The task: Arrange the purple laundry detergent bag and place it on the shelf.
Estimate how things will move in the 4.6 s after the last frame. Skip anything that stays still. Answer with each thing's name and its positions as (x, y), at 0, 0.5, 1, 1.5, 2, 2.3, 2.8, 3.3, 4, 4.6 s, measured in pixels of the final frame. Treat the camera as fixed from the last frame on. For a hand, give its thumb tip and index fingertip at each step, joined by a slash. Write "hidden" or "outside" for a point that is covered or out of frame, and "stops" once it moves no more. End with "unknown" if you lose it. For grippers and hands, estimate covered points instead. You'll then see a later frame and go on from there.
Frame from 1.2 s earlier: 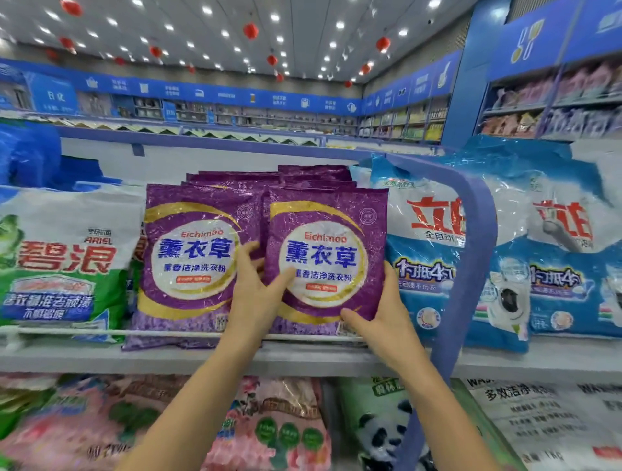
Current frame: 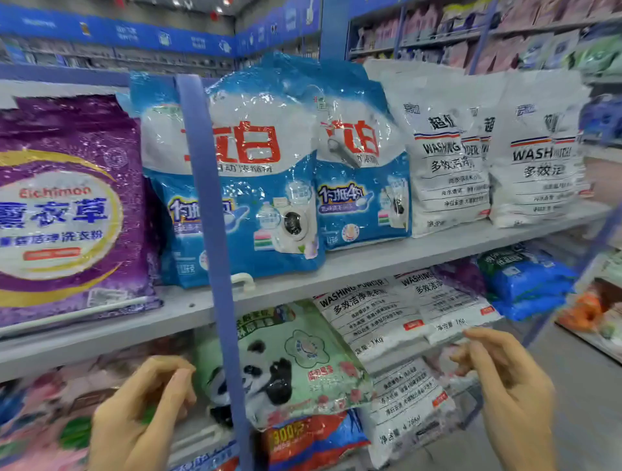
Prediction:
purple laundry detergent bag: (466, 276) (466, 276) (450, 275) (475, 273) (483, 328) (478, 303) (488, 284) (490, 263) (524, 245) (523, 234)
right hand: (473, 347)/(463, 338) (522, 298)/(518, 295) (451, 293)/(454, 266) (481, 272)/(477, 267) (522, 301)/(489, 301) (498, 295)/(484, 293) (496, 284)/(482, 289) (495, 287)/(493, 266) (544, 218)/(532, 226) (549, 197)/(550, 203)

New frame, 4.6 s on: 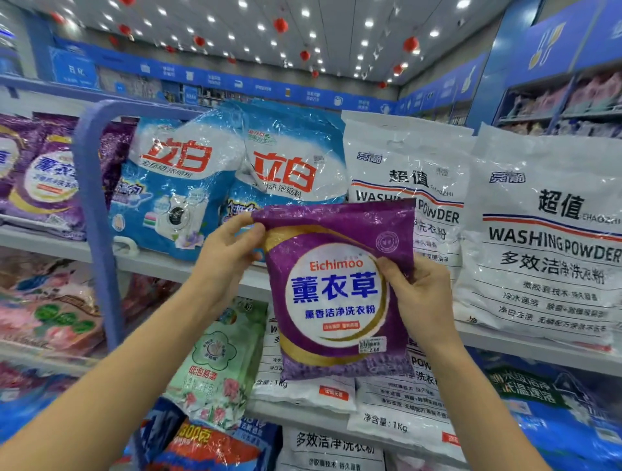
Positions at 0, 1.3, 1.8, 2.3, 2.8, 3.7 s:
purple laundry detergent bag: (337, 289) outside (63, 161) (57, 172) (65, 175) (62, 176)
left hand: (279, 232)/(274, 228) outside (34, 160)/(49, 156) (24, 167)/(44, 181) (27, 157)/(37, 172) (24, 157)/(31, 152)
right hand: (377, 258)/(367, 263) (2, 190)/(46, 163) (65, 183)/(94, 162) (55, 190)/(88, 181) (103, 172)/(102, 182) (100, 173)/(117, 166)

